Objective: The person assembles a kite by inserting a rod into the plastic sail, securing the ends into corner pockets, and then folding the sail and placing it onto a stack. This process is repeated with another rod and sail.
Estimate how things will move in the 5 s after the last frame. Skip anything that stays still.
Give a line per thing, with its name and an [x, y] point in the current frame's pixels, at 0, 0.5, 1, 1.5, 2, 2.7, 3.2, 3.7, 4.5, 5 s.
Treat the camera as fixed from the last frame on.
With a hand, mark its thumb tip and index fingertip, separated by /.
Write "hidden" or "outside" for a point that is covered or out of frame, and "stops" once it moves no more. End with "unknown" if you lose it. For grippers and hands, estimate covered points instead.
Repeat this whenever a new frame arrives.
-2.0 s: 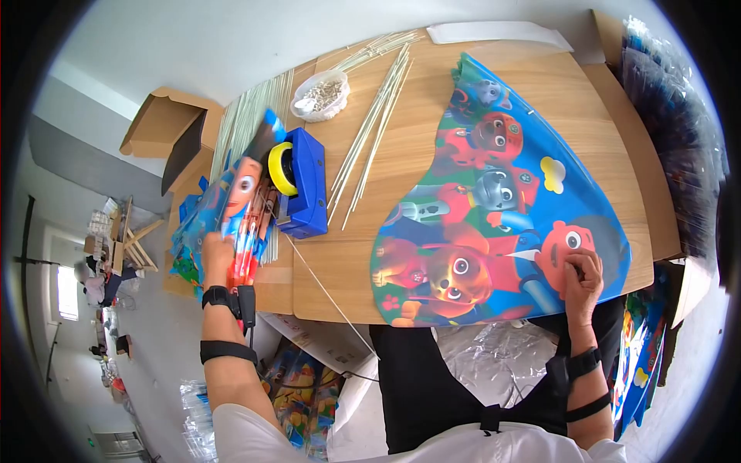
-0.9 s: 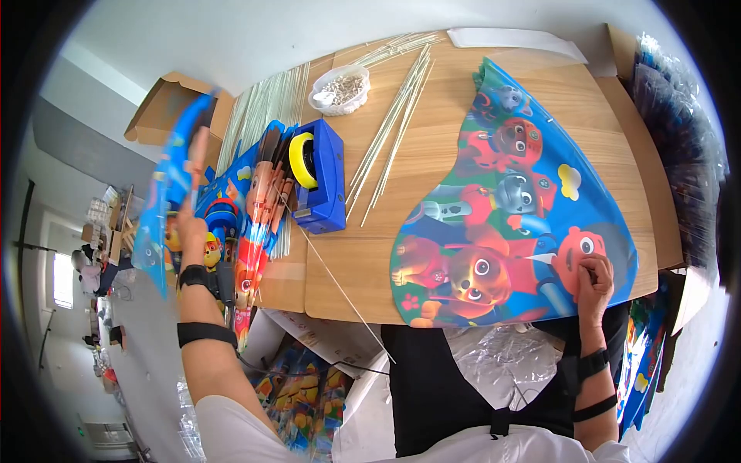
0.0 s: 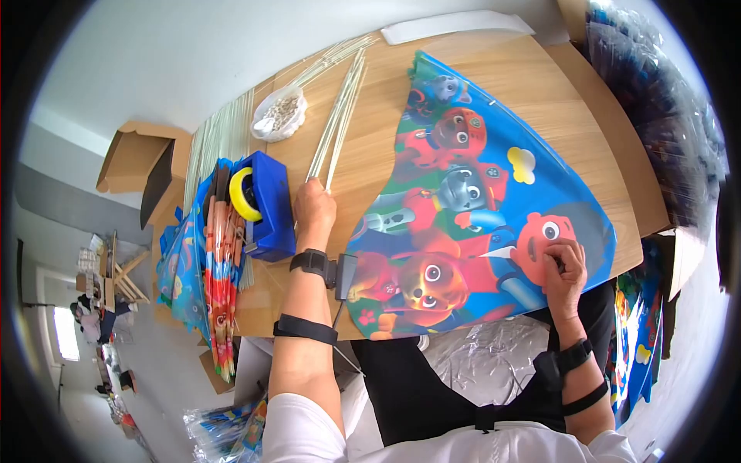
thin white kite rod: hidden [340, 128] [524, 252] [535, 259] [542, 255] [541, 255] [539, 255] [538, 253] [531, 257] [532, 256]
left hand: [326, 190]/[321, 191] [324, 193]/[321, 193] [397, 280]/[398, 280] [411, 285]/[411, 285] [427, 278]/[425, 278] [472, 273]/[471, 266] [525, 255]/[526, 253] [529, 255]/[530, 252] [499, 262]/[502, 259] [500, 262]/[504, 261]
right hand: [550, 256]/[551, 255] [554, 257]/[554, 254] [581, 254]/[587, 253] [577, 256]/[582, 243] [575, 255]/[580, 247] [578, 251]/[581, 248] [577, 249]/[580, 248] unknown

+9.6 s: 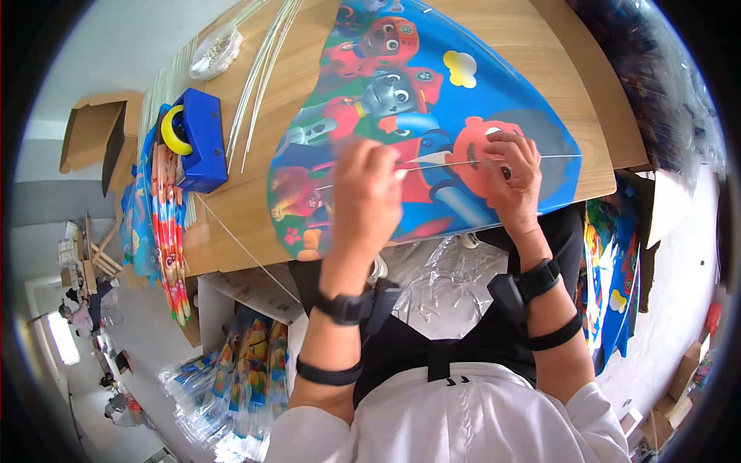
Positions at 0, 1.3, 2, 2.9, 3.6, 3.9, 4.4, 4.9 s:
thin white kite rod: [243, 248] [264, 301] [253, 300] [236, 234] stops
long strip of clear tape: hidden hidden [222, 326] [247, 304] [228, 308] [227, 303] [390, 318] [492, 186]
left hand: [393, 171]/[389, 160] [167, 197]/[175, 200] [232, 343]/[231, 346] [295, 408]/[293, 406] [289, 409]/[292, 412] [277, 413]/[281, 414] [299, 365]/[298, 362] [301, 248]/[297, 250]
right hand: [490, 161]/[489, 152] [264, 325]/[269, 331] [257, 328]/[262, 331] [195, 185]/[198, 194] [197, 189]/[202, 191] [200, 182]/[204, 181] [575, 158]/[580, 166] [608, 168]/[611, 173]

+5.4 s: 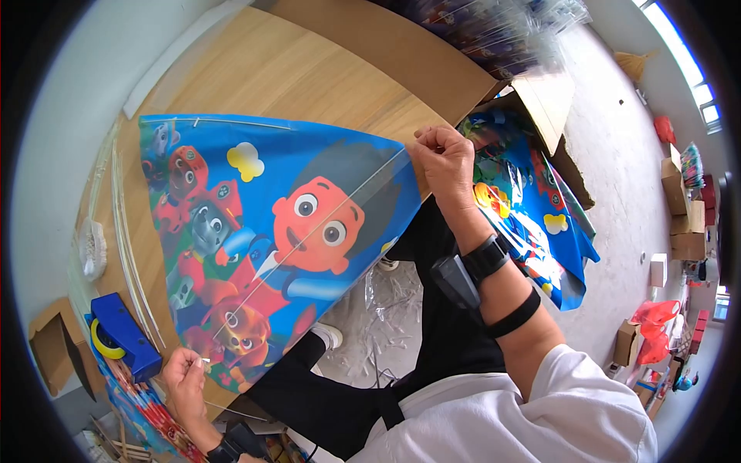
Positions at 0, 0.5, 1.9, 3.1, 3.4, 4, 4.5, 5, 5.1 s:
thin white kite rod: [294, 248] [294, 248] [294, 248] [294, 248] [294, 248] [294, 248] [294, 248] [320, 218] [334, 201]
long strip of clear tape: [295, 252] [294, 248] [283, 257] [286, 257] [285, 259] [285, 257] [293, 250] [362, 183] [367, 177]
left hand: [198, 359]/[198, 363] [200, 360]/[198, 363] [202, 338]/[201, 340] [214, 336]/[212, 339] [214, 337]/[206, 347] [237, 340]/[208, 331] [355, 250]/[311, 214] [382, 136]/[393, 106] [395, 137]/[404, 112]
right hand: [412, 143]/[420, 147] [405, 160]/[410, 162] [404, 142]/[413, 141] [407, 137]/[415, 136] [406, 137]/[415, 136] [400, 139]/[411, 137] [403, 141]/[412, 143] [412, 137]/[414, 138] [410, 139]/[415, 140]

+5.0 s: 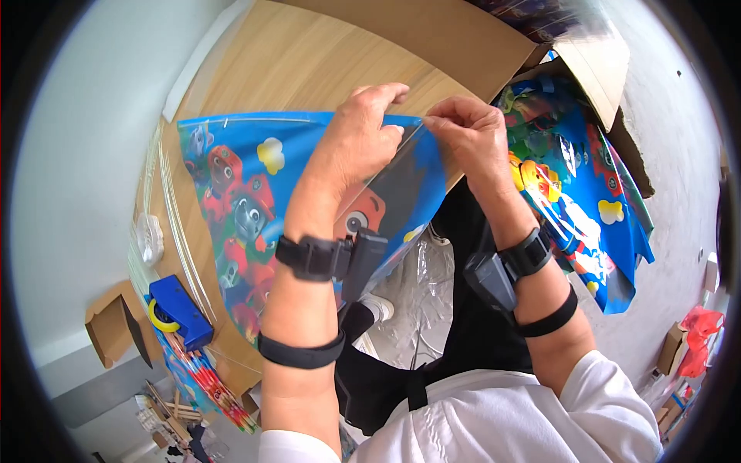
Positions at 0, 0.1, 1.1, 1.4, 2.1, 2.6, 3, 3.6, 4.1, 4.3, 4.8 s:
thin white kite rod: [347, 206] [360, 189] [376, 171] [379, 170] [363, 188] [361, 188] [360, 190] [359, 190] [359, 190] [359, 192] [363, 166]
long strip of clear tape: [376, 176] [381, 169] [402, 151] [405, 151] [387, 166] [389, 166] [390, 167] [394, 164] [392, 165] [391, 167] hidden
left hand: [392, 124]/[402, 89] [407, 124]/[419, 94] [432, 115]/[416, 123] [431, 119]/[408, 128] [420, 140]/[418, 131] [422, 137]/[422, 125] [422, 138]/[423, 123] [427, 132]/[419, 124] [426, 135]/[416, 121] [424, 133]/[412, 113] [401, 116]/[388, 97]
right hand: [427, 121]/[430, 122] [425, 125]/[431, 125] [431, 139]/[435, 133] [432, 143]/[434, 133] [429, 126]/[434, 130] [431, 119]/[436, 119] [434, 122]/[446, 102] [443, 127]/[447, 118] [433, 121]/[437, 122] [427, 125]/[432, 133] [420, 222]/[450, 222]

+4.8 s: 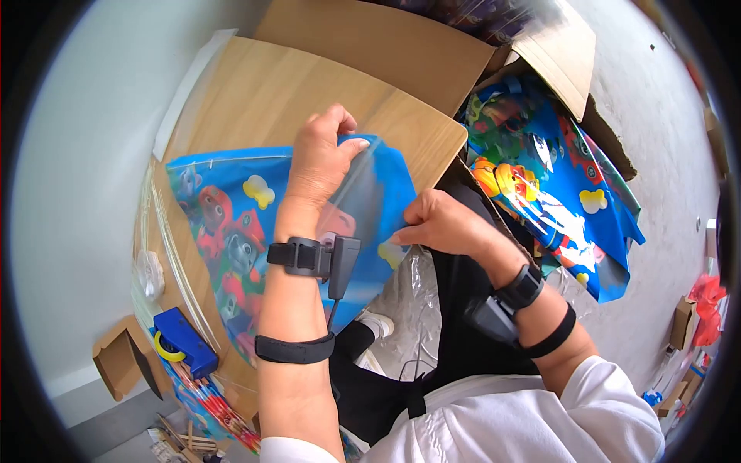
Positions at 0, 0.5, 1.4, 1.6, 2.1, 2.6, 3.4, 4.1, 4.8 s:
blue cartoon kite sail: [284, 245] [274, 280] [265, 265] [262, 260] [267, 264] [274, 260] [271, 259] [252, 281] [259, 262]
left hand: [364, 142]/[350, 126] [337, 298]/[290, 282] [218, 240]/[220, 239] [222, 233]/[215, 216] [182, 378]/[184, 376] [184, 372]/[185, 375] [198, 385]/[201, 389] [203, 327]/[199, 323] [341, 190]/[339, 189]
right hand: [393, 238]/[422, 235] [332, 230]/[324, 243] [336, 191]/[341, 193] [337, 203]/[340, 206] [361, 176]/[360, 180] [361, 173]/[360, 179] [361, 173]/[362, 179] [347, 197]/[344, 198] [351, 194]/[343, 198]

